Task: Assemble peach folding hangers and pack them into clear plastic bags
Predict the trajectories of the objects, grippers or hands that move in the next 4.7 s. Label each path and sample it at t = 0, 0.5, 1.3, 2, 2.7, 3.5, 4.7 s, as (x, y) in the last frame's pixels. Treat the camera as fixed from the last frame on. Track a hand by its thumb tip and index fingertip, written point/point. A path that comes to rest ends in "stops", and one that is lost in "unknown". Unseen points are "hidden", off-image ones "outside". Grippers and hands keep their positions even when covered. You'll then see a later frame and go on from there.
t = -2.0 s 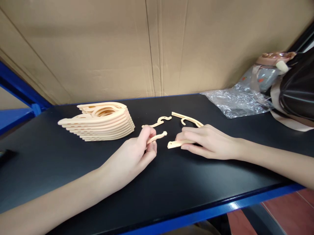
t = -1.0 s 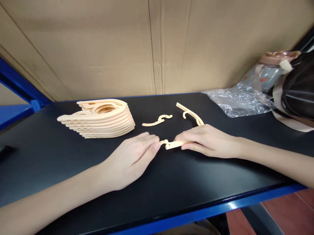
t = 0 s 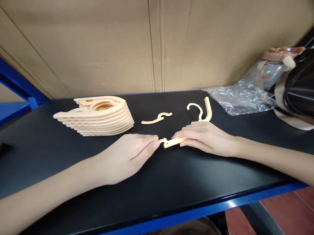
peach folding hanger: (201, 121) (201, 123) (202, 123) (199, 125) (184, 135) (182, 134) (183, 138)
small peach hanger clip: (160, 141) (160, 144) (161, 142) (160, 148) (170, 139) hidden hidden
left hand: (160, 140)/(149, 158) (159, 148)/(149, 160) (160, 144)/(148, 159) (159, 153)/(152, 156) (150, 149)/(165, 151) (149, 151)/(163, 154) (162, 150)/(171, 133)
right hand: (181, 144)/(174, 142) (181, 145)/(175, 144) (180, 144)/(173, 142) (181, 145)/(174, 144) (181, 151)/(176, 135) (185, 137)/(178, 128) (182, 135)/(177, 124)

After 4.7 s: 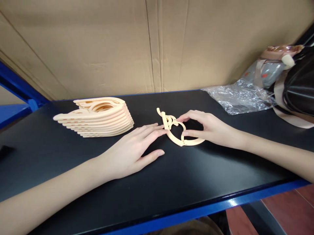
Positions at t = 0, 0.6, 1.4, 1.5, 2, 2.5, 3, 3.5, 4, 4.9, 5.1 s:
peach folding hanger: (183, 138) (177, 151) (179, 161) (177, 161) (172, 153) (174, 146) (167, 144) (165, 144) (162, 145) (159, 145) (159, 145)
small peach hanger clip: (163, 117) (163, 117) (163, 121) (165, 119) (176, 113) (176, 113) (176, 113) (176, 113) (178, 113) (188, 130) (187, 131)
left hand: (161, 151)/(170, 133) (166, 162)/(174, 148) (164, 179)/(169, 176) (166, 185)/(166, 177) (158, 165)/(160, 163) (161, 160)/(171, 154) (159, 148)/(163, 144) (159, 147)/(161, 138) (157, 146)/(162, 135) (148, 144)/(157, 135) (154, 144)/(156, 135)
right hand: (182, 135)/(177, 124) (182, 140)/(173, 129) (180, 143)/(173, 131) (180, 139)/(174, 127) (184, 126)/(182, 121) (182, 141)/(173, 130) (185, 158)/(175, 139) (186, 169)/(178, 152) (194, 117)/(182, 119) (187, 144)/(183, 135) (186, 138)/(186, 137)

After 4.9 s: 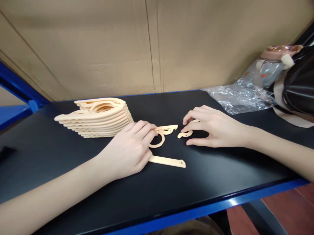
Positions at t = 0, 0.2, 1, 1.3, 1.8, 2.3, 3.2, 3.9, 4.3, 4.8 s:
peach folding hanger: (159, 145) (159, 145) (159, 142) (159, 142) (160, 141) (161, 140) (160, 137) stops
small peach hanger clip: (188, 130) (187, 131) (189, 134) (185, 131) (183, 131) (184, 133) (182, 135) (182, 133) (182, 135) (181, 138)
left hand: (149, 144)/(157, 136) (155, 144)/(156, 136) (158, 141)/(154, 136) (160, 141)/(155, 137) (163, 149)/(160, 151) (164, 148)/(162, 143) (164, 145)/(169, 136) (164, 145)/(169, 138) (164, 144)/(168, 137) (164, 145)/(166, 142)
right hand: (187, 144)/(183, 135) (187, 138)/(186, 137) (187, 138)/(190, 139) (184, 134)/(182, 134) (184, 135)/(179, 135) (184, 137)/(177, 138) (183, 139)/(177, 142) (184, 136)/(183, 143) (183, 141)/(177, 143) (183, 143)/(177, 145)

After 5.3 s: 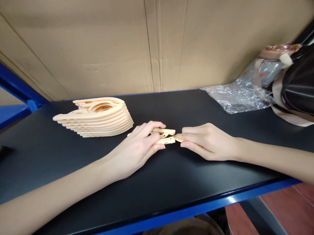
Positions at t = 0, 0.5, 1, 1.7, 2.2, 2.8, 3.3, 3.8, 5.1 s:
peach folding hanger: (160, 137) (161, 139) (162, 140) (159, 142) (158, 149) (161, 155) (163, 149) (165, 142) (172, 145)
small peach hanger clip: (180, 139) (181, 141) (181, 142) (186, 146) (178, 148) (179, 160) (175, 152) hidden hidden
left hand: (163, 143)/(164, 144) (164, 146)/(164, 144) (165, 147)/(166, 145) (167, 150)/(162, 145) (160, 141)/(162, 136) (150, 131)/(163, 125) (149, 131)/(158, 123) (152, 133)/(160, 126) (163, 161)/(166, 126)
right hand: (183, 144)/(173, 141) (184, 148)/(179, 143) (184, 147)/(181, 147) (184, 152)/(188, 148) (188, 163)/(183, 165) (191, 178)/(190, 173) (193, 176)/(182, 168) (190, 149)/(177, 152) (183, 167)/(163, 132)

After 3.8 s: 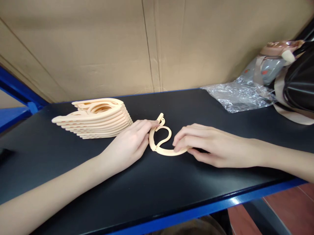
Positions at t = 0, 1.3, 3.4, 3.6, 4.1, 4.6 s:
peach folding hanger: (164, 142) (171, 146) hidden (85, 98) (88, 101) (91, 103)
left hand: (151, 134)/(160, 126) (163, 162)/(166, 126) unknown
right hand: (190, 150)/(177, 153) (183, 169)/(162, 132) (182, 120)/(179, 126) (182, 121)/(180, 127) (182, 123)/(180, 129) (182, 124)/(180, 130)

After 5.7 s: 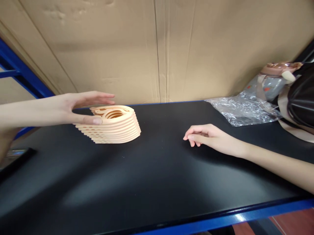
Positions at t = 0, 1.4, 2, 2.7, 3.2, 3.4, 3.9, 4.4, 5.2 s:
clear plastic bag: (242, 110) (249, 112) (211, 140) (210, 158) (214, 150) (210, 156) (211, 157) (209, 159) (197, 154)
left hand: (107, 118)/(112, 99) (167, 167)/(176, 157) (165, 163)/(176, 144) (165, 153)/(172, 137) (162, 150)/(169, 134) (164, 152)/(170, 136) (161, 148)/(165, 137) (165, 152)/(161, 135) (173, 179)/(172, 149)
right hand: (188, 139)/(185, 143) (220, 114)/(227, 113) (205, 122)/(195, 116) (193, 154)/(185, 148) (205, 166)/(196, 180) (209, 165)/(196, 186) (207, 191)/(191, 200) (211, 197)/(187, 212) (198, 170)/(187, 171)

